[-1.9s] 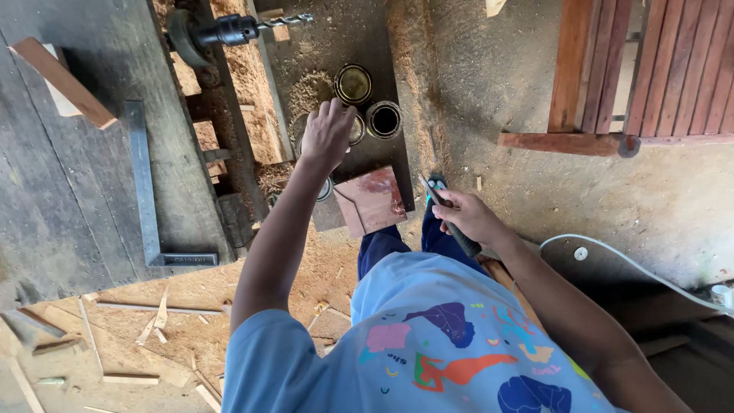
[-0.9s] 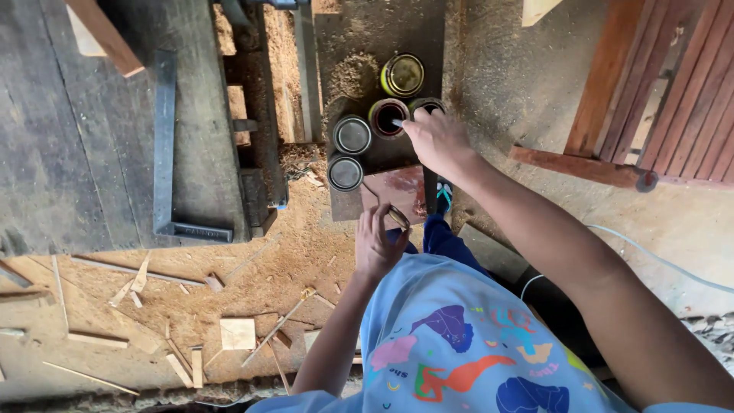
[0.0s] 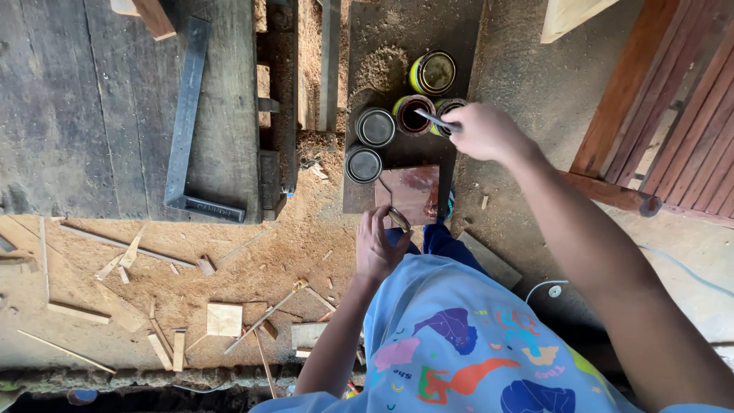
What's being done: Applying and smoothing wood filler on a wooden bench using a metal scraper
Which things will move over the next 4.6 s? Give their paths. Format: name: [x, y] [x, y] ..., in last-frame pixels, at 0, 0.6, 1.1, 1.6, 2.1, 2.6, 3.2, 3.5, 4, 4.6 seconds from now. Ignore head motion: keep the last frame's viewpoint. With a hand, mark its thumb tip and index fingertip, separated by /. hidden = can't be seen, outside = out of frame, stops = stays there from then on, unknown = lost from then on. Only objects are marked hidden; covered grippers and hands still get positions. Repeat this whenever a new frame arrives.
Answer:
metal scraper with dark handle: [445, 124] [447, 151] [446, 142] [468, 165] [509, 185] [520, 223] [493, 233] [464, 219] [456, 218] [450, 225]
stained round can lid: [398, 219] [399, 218] [395, 220] [392, 191] [406, 147] [420, 111] [417, 116] stops
left hand: [412, 233]/[388, 205] [411, 233]/[389, 204] [408, 237]/[385, 206] [404, 205]/[384, 174] [417, 164]/[406, 122] [422, 134]/[425, 105] [418, 203]/[413, 191] [383, 248]/[375, 245] [408, 218]/[398, 221] [412, 213]/[399, 214]
right hand: [458, 135]/[449, 132] [441, 147]/[434, 131] [442, 139]/[431, 125] [469, 169]/[453, 152] [512, 204]/[506, 184] [503, 214]/[503, 199] [481, 223]/[476, 214] [464, 224]/[459, 213] [454, 224]/[448, 212] [451, 232]/[445, 220]

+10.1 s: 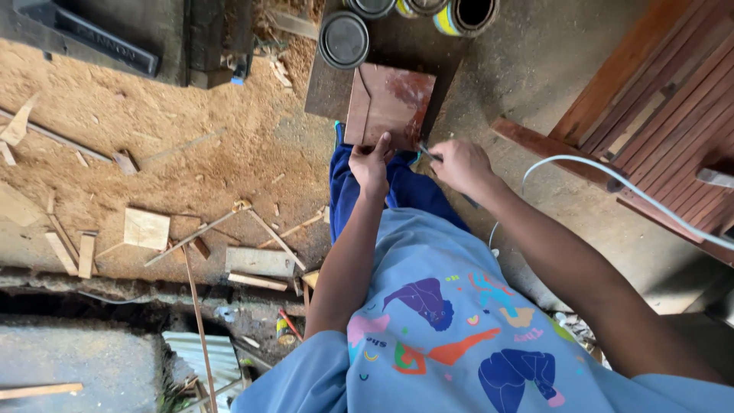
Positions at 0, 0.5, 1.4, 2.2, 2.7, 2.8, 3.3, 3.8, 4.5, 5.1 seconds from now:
right hand: [435, 163]/[430, 155] [429, 162]/[425, 153] [430, 155]/[427, 143] [431, 161]/[429, 153] [435, 155]/[432, 145] [437, 163]/[433, 156] [428, 164]/[425, 157] [431, 155]/[427, 146] [437, 162]/[431, 153] [432, 151]/[429, 141]

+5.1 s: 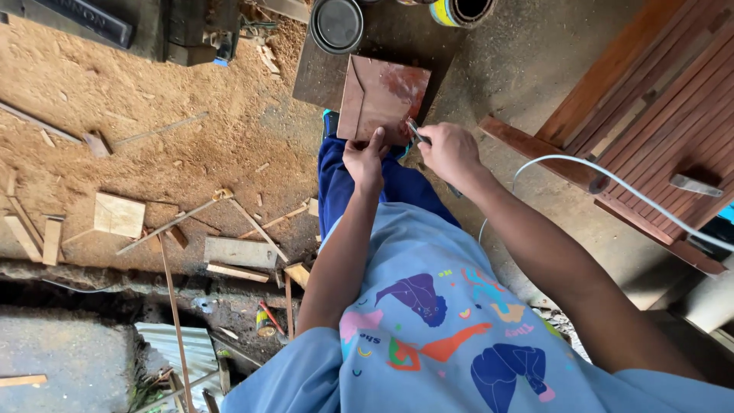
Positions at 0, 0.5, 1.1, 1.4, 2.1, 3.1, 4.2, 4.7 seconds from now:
metal scraper with dark handle: [425, 141] [418, 147] [421, 146] [424, 152] [430, 145] [460, 172] [428, 165] [450, 176]
left hand: [382, 127]/[369, 130] [384, 125]/[369, 129] [382, 127]/[369, 129] [383, 126]/[371, 130] [382, 125]/[370, 128] [375, 129]/[376, 136] [360, 126]/[365, 135] [361, 130]/[365, 140]
right hand: [422, 145]/[420, 134] [419, 151]/[414, 143] [425, 156]/[419, 147] [426, 160]/[422, 151] [422, 149]/[420, 137] [445, 162]/[434, 147] [425, 169]/[414, 154] [434, 160]/[420, 151]

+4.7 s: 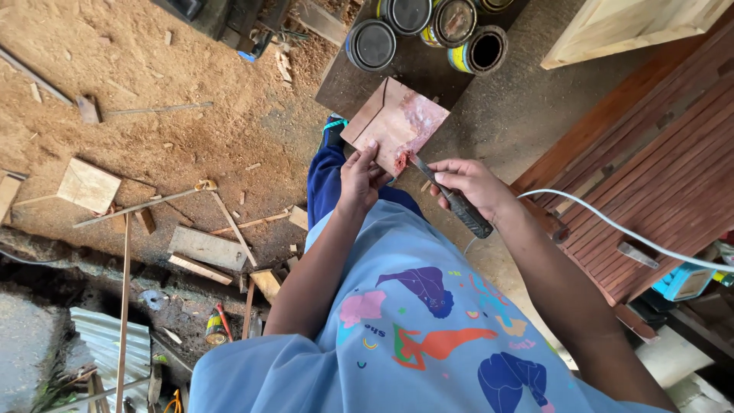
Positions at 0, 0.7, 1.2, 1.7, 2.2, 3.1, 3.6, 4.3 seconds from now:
metal scraper with dark handle: [450, 196] [443, 173] [468, 218] [486, 173] [514, 161] [518, 159] [633, 90] [652, 60]
square wooden board with red filler: [395, 125] [397, 126] [395, 113] [416, 109] stops
gold round can lid: [495, 1] [495, 1] [495, 1] [495, 1] outside outside [533, 11] [574, 51]
left hand: [375, 145]/[376, 154] [377, 146]/[378, 156] [385, 135]/[385, 142] [453, 68]/[447, 68] outside [521, 8]/outside [545, 54]/outside [582, 92]/outside
right hand: [438, 179]/[427, 170] [437, 173]/[432, 159] [463, 202]/[459, 191] [486, 150]/[482, 147] [521, 139]/[510, 135] [524, 132]/[516, 129] [642, 96]/[640, 69] [650, 86]/[659, 53]

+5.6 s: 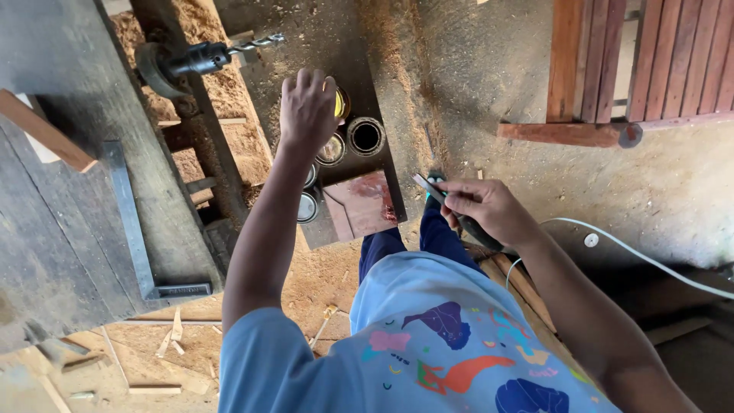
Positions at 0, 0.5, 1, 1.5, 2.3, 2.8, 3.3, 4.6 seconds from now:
metal scraper with dark handle: [458, 212] [483, 227] [449, 230] [430, 225] [411, 225] [408, 225] [409, 235] [404, 234]
left hand: [340, 117]/[328, 88] [343, 129]/[335, 114] [283, 152]/[314, 135] [258, 276]/[259, 278] [361, 244]/[367, 255] [364, 223]/[363, 236] [361, 225]/[358, 234] [365, 227]/[365, 238]
right hand: [446, 203]/[431, 188] [476, 218]/[464, 202] [440, 225]/[430, 213] [413, 214]/[409, 205] [412, 230]/[401, 219] [410, 230]/[400, 218] [412, 241]/[405, 234] [403, 238]/[399, 231]

